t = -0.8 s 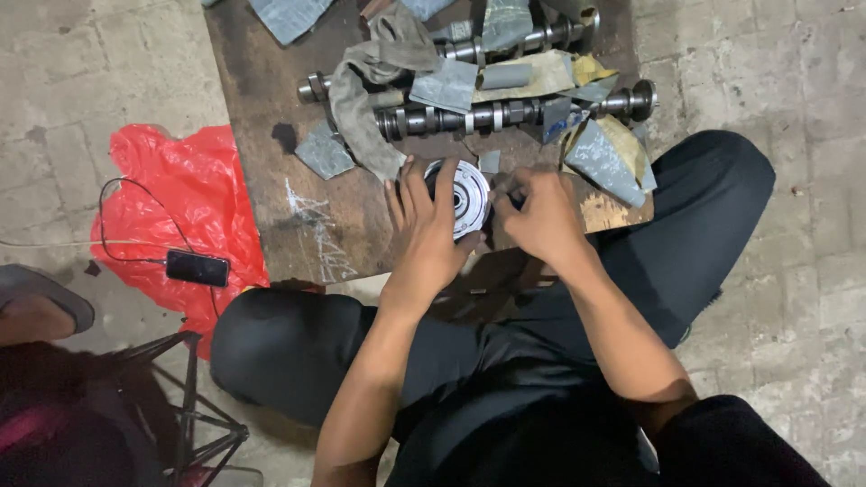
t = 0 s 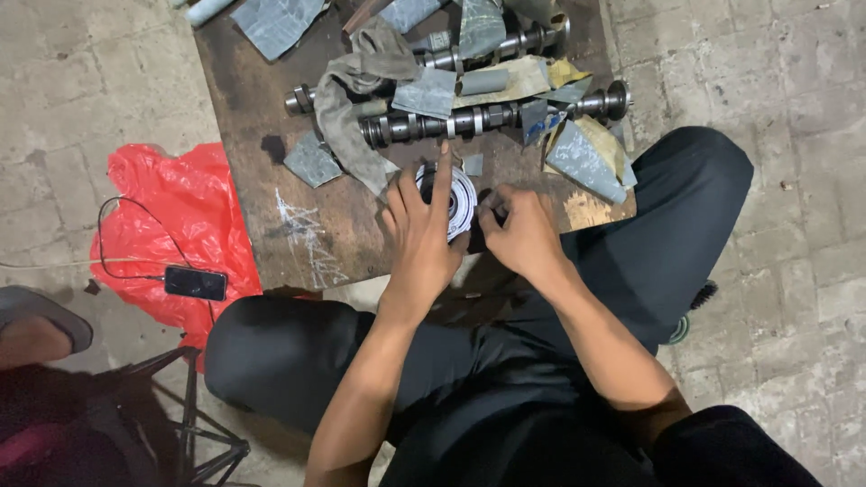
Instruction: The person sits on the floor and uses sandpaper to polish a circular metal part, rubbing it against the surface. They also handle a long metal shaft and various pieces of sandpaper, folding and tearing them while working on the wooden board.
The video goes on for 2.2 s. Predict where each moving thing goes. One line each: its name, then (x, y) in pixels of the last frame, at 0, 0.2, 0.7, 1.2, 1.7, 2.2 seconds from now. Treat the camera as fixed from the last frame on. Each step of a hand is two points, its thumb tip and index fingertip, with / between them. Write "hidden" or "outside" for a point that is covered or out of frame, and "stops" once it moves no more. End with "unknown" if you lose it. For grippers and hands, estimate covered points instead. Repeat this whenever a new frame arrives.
small dark sandpaper piece: (498, 212) (493, 230) (495, 206) (491, 193) stops
left hand: (462, 233)/(443, 147) (462, 233)/(441, 149) (461, 235)/(446, 153) (464, 233)/(446, 154) (466, 237)/(443, 165) (469, 237)/(444, 166)
right hand: (490, 210)/(488, 215) (488, 224)/(484, 232) (488, 197)/(492, 211) (480, 194)/(482, 194) (479, 190)/(486, 194) (484, 196)/(488, 197)

